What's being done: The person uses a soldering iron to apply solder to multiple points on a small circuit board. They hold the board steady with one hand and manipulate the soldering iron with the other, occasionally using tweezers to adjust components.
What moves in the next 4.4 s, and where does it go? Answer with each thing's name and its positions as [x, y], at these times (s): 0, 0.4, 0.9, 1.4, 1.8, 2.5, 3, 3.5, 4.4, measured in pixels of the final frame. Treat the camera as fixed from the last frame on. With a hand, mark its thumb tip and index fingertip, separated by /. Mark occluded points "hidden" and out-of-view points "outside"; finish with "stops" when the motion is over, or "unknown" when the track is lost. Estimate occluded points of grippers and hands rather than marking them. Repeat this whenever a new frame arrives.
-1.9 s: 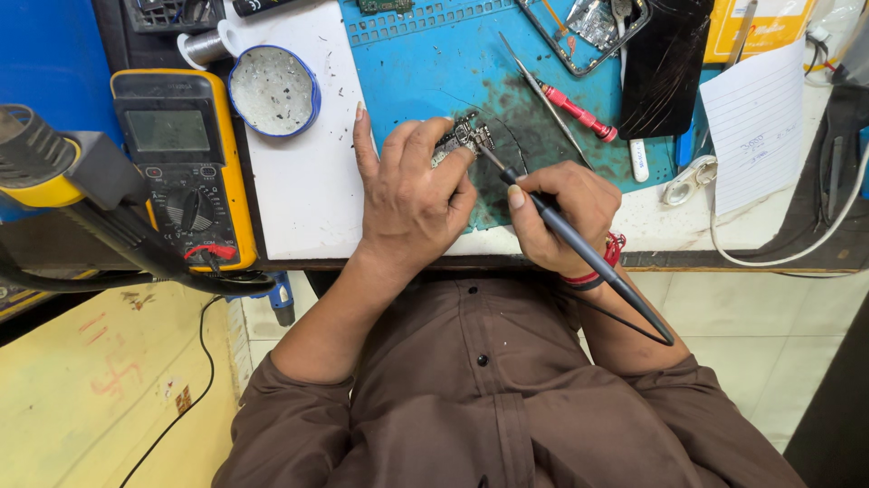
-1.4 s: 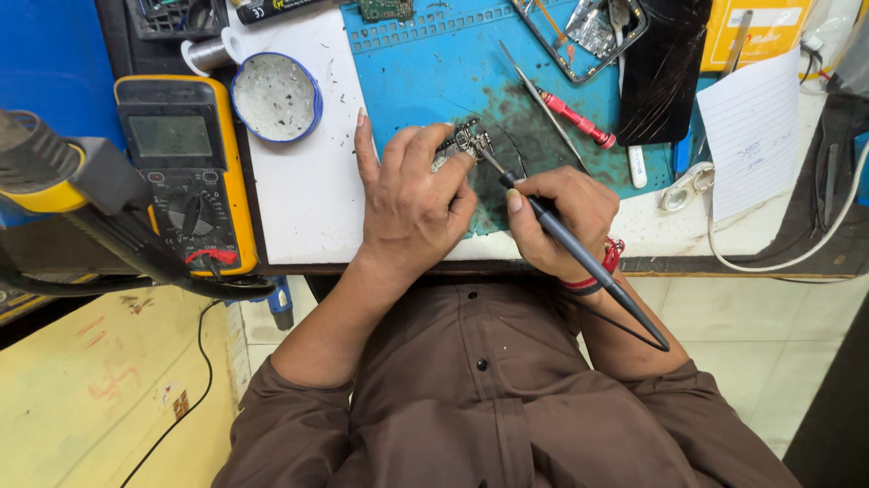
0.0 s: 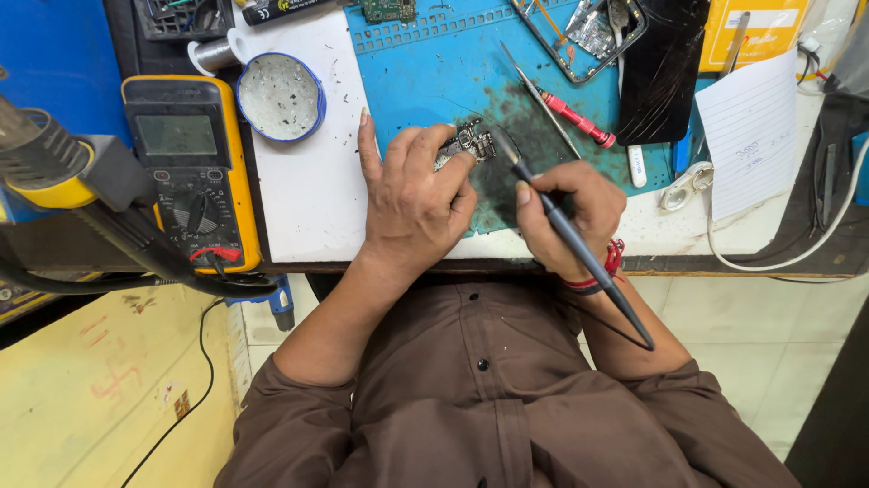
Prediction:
left hand: [463, 178]/[467, 159] [463, 178]/[467, 159] [463, 177]/[468, 158] [463, 178]/[468, 158] [463, 177]/[468, 158] [463, 177]/[467, 159] [463, 177]/[468, 160] [460, 173]/[450, 140] [459, 171]/[452, 139]
right hand: [519, 184]/[537, 180] [517, 177]/[532, 171] [510, 176]/[523, 176] stops

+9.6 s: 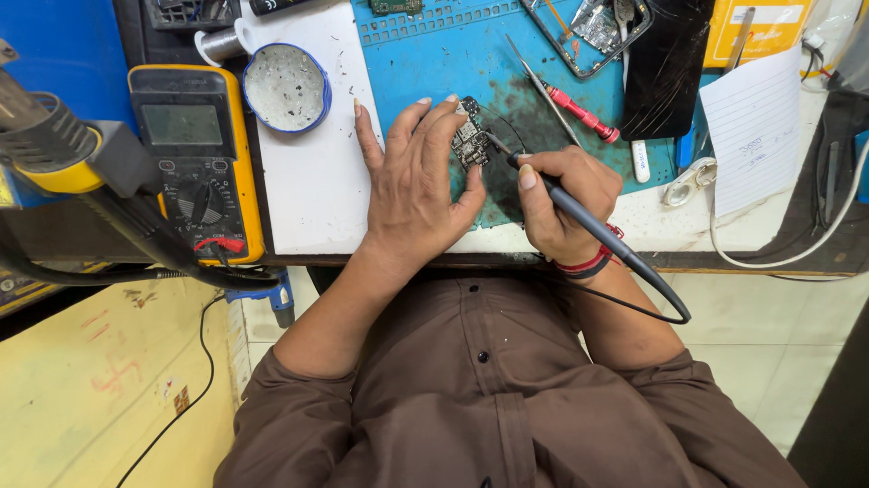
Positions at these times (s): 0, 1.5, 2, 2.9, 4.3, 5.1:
dark grey soldering iron: [584, 218] [602, 217] stops
right hand: [526, 166]/[529, 165] [541, 169]/[546, 177] [538, 165]/[544, 175] [531, 165]/[539, 172] [540, 162]/[544, 169] [541, 163]/[546, 170]

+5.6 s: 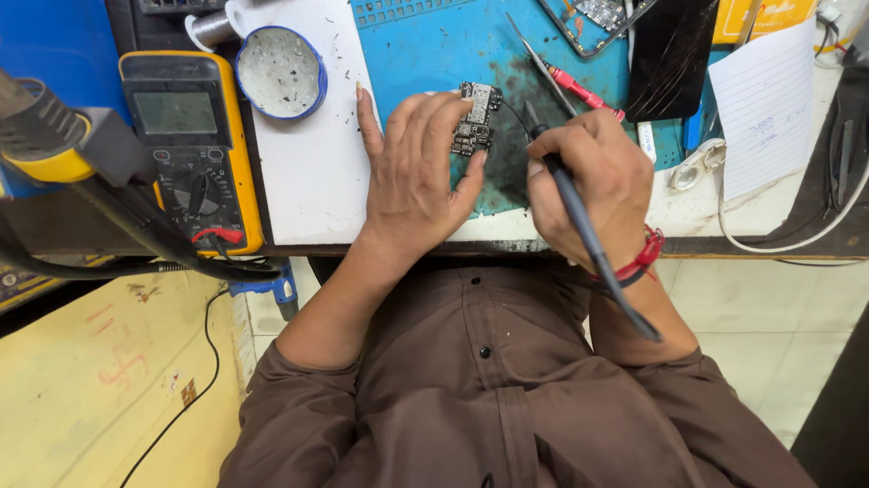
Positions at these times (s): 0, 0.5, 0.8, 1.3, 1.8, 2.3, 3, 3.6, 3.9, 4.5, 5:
dark grey soldering iron: [578, 217] [593, 192] [594, 191] [609, 190] [597, 165] [604, 200] stops
left hand: [479, 156]/[463, 102] [490, 161]/[469, 98] [489, 158]/[470, 97] [486, 158]/[472, 126] [469, 147]/[446, 136] [477, 158]/[472, 97] stops
right hand: [540, 160]/[544, 149] [539, 137]/[553, 130] [538, 138]/[547, 137] [553, 134]/[561, 130] [546, 130]/[569, 112] [536, 150]/[546, 149] stops

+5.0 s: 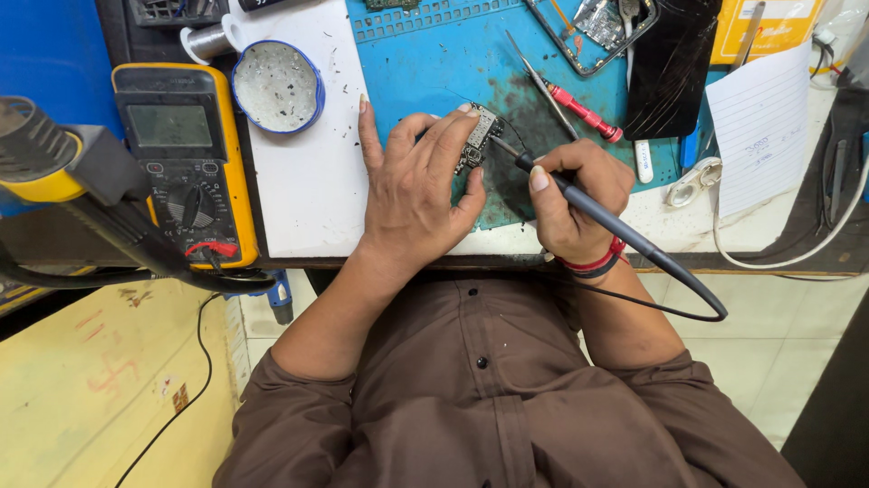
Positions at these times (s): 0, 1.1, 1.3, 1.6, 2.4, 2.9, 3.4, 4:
dark grey soldering iron: [604, 218] [610, 218] [608, 218] [618, 199] [603, 199] [717, 197] [735, 129] [539, 247]
flat steel tweezers: [750, 35] [750, 35] [750, 35] [750, 35] [750, 35] [750, 35] [746, 55] [472, 237]
left hand: [476, 172]/[471, 114] [477, 172]/[472, 113] [476, 172]/[471, 113] [479, 172]/[471, 116] [475, 195]/[475, 112] [493, 182]/[469, 111] [492, 181]/[468, 112] [472, 227]/[480, 197]
right hand: [539, 166]/[546, 170] [542, 165]/[550, 169] [542, 169]/[550, 170] [587, 152]/[595, 128] [581, 149]/[598, 134] [709, 158]/[728, 154] [748, 98]/[766, 81] [488, 230]/[522, 219]

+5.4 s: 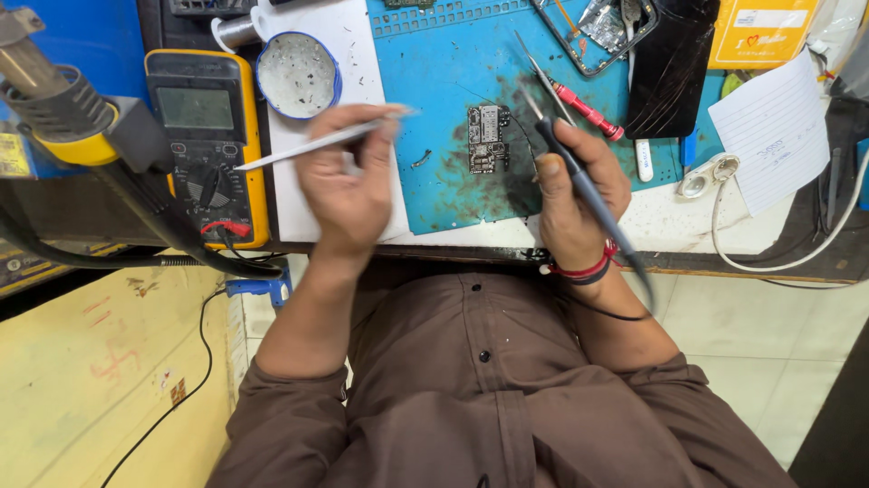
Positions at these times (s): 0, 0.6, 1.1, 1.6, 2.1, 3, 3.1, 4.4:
dark grey soldering iron: [584, 187] [612, 203] [609, 202] [607, 202] [592, 197] [590, 215] stops
flat steel tweezers: [323, 141] [443, 154] [449, 155] [447, 155] stops
left hand: [395, 126]/[386, 114] [484, 141]/[486, 128] stops
right hand: [547, 157]/[562, 128] [557, 154]/[557, 150] [550, 153]/[553, 151] [549, 152]/[552, 152] [543, 155]/[566, 146] [533, 167]/[545, 161] stops

